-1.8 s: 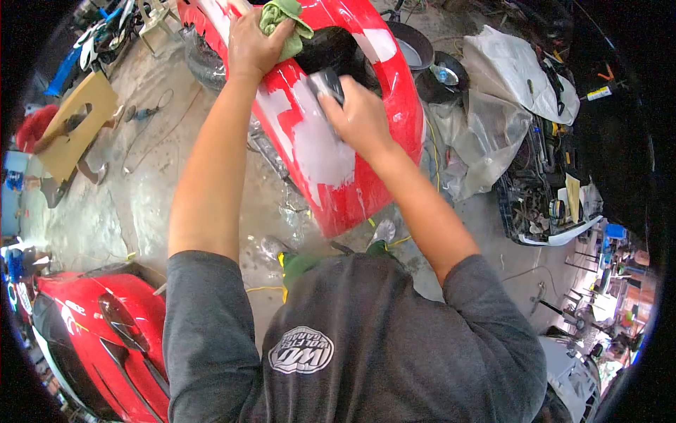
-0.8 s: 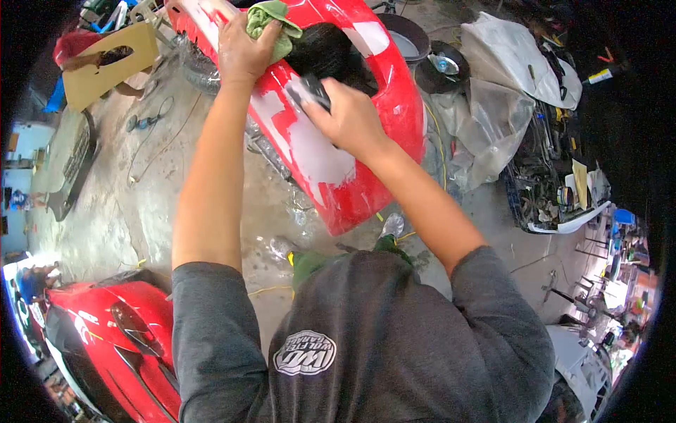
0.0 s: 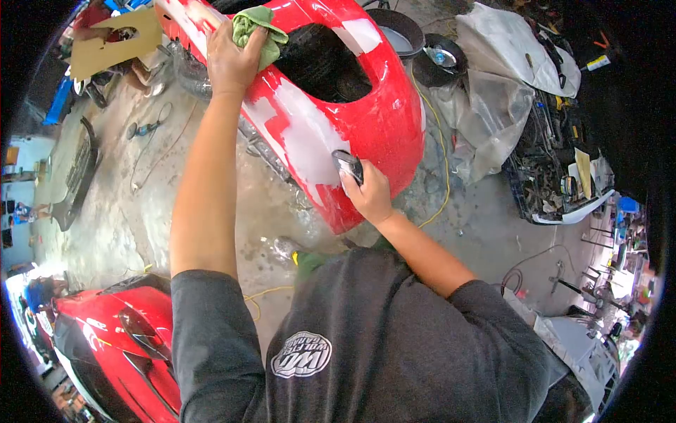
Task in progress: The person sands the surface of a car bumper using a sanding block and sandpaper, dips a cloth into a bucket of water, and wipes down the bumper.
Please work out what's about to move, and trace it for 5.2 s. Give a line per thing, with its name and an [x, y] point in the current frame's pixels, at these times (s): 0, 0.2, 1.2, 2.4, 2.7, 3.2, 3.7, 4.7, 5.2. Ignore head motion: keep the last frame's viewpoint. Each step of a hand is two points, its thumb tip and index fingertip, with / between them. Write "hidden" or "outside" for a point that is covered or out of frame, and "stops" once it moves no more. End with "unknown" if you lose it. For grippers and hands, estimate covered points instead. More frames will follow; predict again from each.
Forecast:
green cloth: [259, 33] [258, 34] [352, 197] [259, 47] [265, 50] [264, 47] [265, 49] [274, 50] [289, 40]
black sanding block with sandpaper: [349, 167] [323, 93] [419, 175] [348, 159] [298, 92] [287, 93] [277, 92] [289, 98] [291, 94]
left hand: [266, 29]/[242, 27] [263, 33]/[245, 23] [344, 204]/[361, 168] [265, 39]/[258, 22] [270, 42]/[261, 28] [271, 42]/[249, 30] [273, 45]/[253, 39] [275, 49]/[262, 28] [296, 36]/[285, 21]
right hand: [342, 168]/[350, 158] [323, 108]/[336, 103] [423, 166]/[421, 167] [335, 179]/[342, 152] [290, 116]/[295, 85] [282, 111]/[282, 80] [278, 112]/[270, 85] [285, 116]/[281, 89] [288, 117]/[286, 91]

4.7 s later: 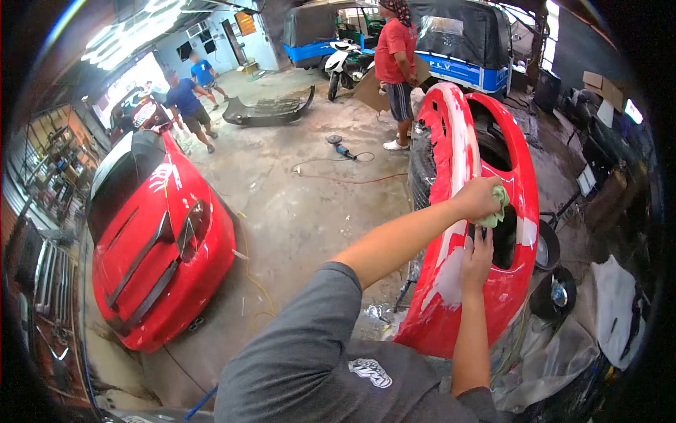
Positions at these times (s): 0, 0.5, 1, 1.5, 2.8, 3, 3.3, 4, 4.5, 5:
black sanding block with sandpaper: [477, 234] [478, 233] [480, 223] [487, 219] [471, 267] [477, 236] [470, 276] [477, 256] [473, 269] [482, 234]
left hand: [496, 205]/[498, 189] [505, 207]/[507, 194] [496, 190]/[493, 181] [500, 188]/[495, 178] [500, 194]/[498, 182] stops
right hand: [469, 240]/[478, 226] [467, 242]/[477, 229] [472, 231]/[481, 217] [473, 232]/[485, 218] [461, 274]/[474, 263] [463, 246]/[477, 231] [457, 281]/[471, 272] [463, 264]/[477, 252] [459, 278]/[474, 267] [469, 244]/[482, 232]

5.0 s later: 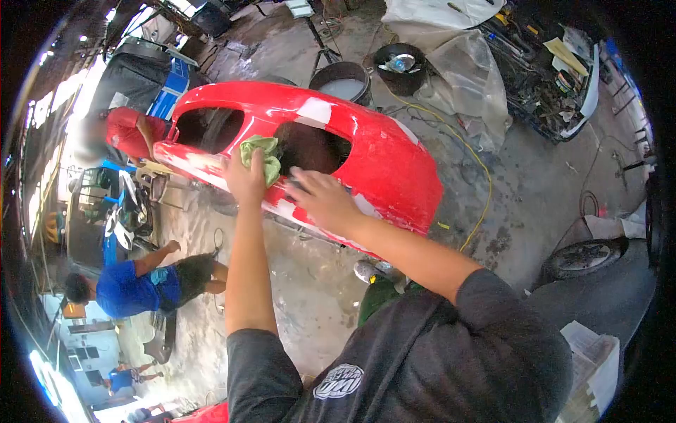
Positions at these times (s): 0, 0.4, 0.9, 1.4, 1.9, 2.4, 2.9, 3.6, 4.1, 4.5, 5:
green cloth: [261, 157] [284, 164] [406, 242] [410, 316] [468, 290] [515, 220] [496, 117] [393, 54] [394, 78] [398, 86] [374, 48]
black sanding block with sandpaper: [296, 187] [353, 222] [412, 260] [453, 286] [463, 265] [508, 192] [470, 106] [380, 62] [383, 87] [387, 96] [354, 52]
left hand: [260, 149]/[247, 147] [281, 164]/[266, 149] [403, 248]/[406, 236] [420, 308]/[419, 296] [472, 275]/[466, 259] [517, 202]/[507, 189] [477, 109]/[470, 102] [385, 57]/[376, 62] [390, 84]/[368, 92] [391, 92]/[376, 100] [327, 32]/[336, 36]
right hand: [304, 205]/[293, 187] [443, 243]/[443, 229] [476, 333]/[479, 331] [444, 293]/[449, 276] [469, 241]/[482, 207] [526, 16]/outside [479, 70]/[468, 60] [395, 44]/[382, 62] [338, 120]/[339, 122] [337, 120]/[340, 113] outside

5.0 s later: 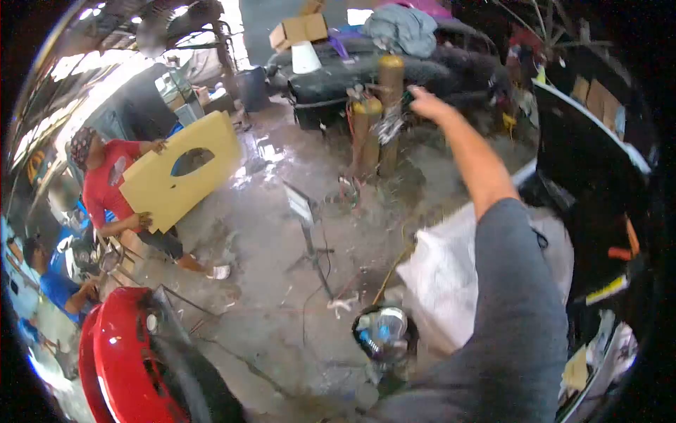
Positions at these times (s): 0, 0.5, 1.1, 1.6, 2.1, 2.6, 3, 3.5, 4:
green cloth: outside [312, 407] outside outside outside outside outside outside hidden
black sanding block with sandpaper: outside [275, 404] outside outside outside outside outside outside outside
left hand: [261, 412]/[277, 404] [259, 410]/[279, 407] outside outside outside outside outside outside unknown
right hand: [398, 120]/[396, 110] [369, 308]/[360, 303] outside outside outside outside outside outside outside

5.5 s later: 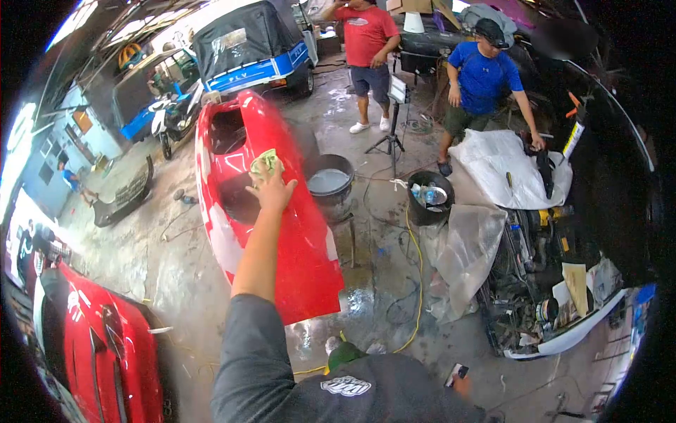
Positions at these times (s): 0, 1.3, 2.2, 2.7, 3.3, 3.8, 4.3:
black sanding block with sandpaper: [457, 376] [455, 362] [449, 355] [441, 343] [283, 314] [222, 323] [220, 306]
left hand: [295, 183]/[276, 160] [261, 275]/[240, 259] [254, 272]/[229, 264] [266, 281]/[241, 276] [278, 327]/[261, 309] [232, 345]/[211, 324] [204, 316]/[219, 312]
right hand: [450, 376]/[457, 376] [451, 362]/[452, 360] [442, 359]/[448, 352] [435, 348]/[439, 342] [282, 310]/[282, 301] [219, 317]/[223, 310] [220, 310]/[226, 300]

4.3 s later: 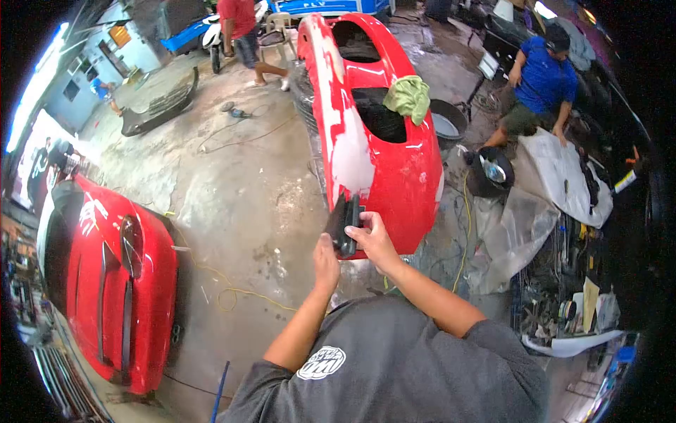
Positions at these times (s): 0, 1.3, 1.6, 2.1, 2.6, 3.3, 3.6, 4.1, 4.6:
green cloth: [408, 98] [408, 98] [408, 98] [408, 98] [408, 98] [408, 98] [408, 98] [408, 98] [403, 116]
black sanding block with sandpaper: [346, 224] [341, 228] [343, 231] [360, 228] [380, 223] [408, 202] [386, 208] [414, 221] [396, 194]
left hand: [323, 234]/[336, 231] [314, 216]/[330, 221] [315, 219]/[331, 226] [335, 233]/[347, 225] [369, 233]/[361, 212] [407, 205]/[401, 194] [379, 212]/[381, 202] [426, 115]/[417, 71] [402, 117]/[402, 103]
right hand: [351, 229]/[355, 218] [349, 232]/[358, 214] [351, 233]/[360, 218] [364, 232]/[373, 212] [387, 223]/[387, 197] [419, 198]/[411, 176] [382, 210]/[386, 204] [412, 219]/[414, 217] [393, 192]/[395, 191]

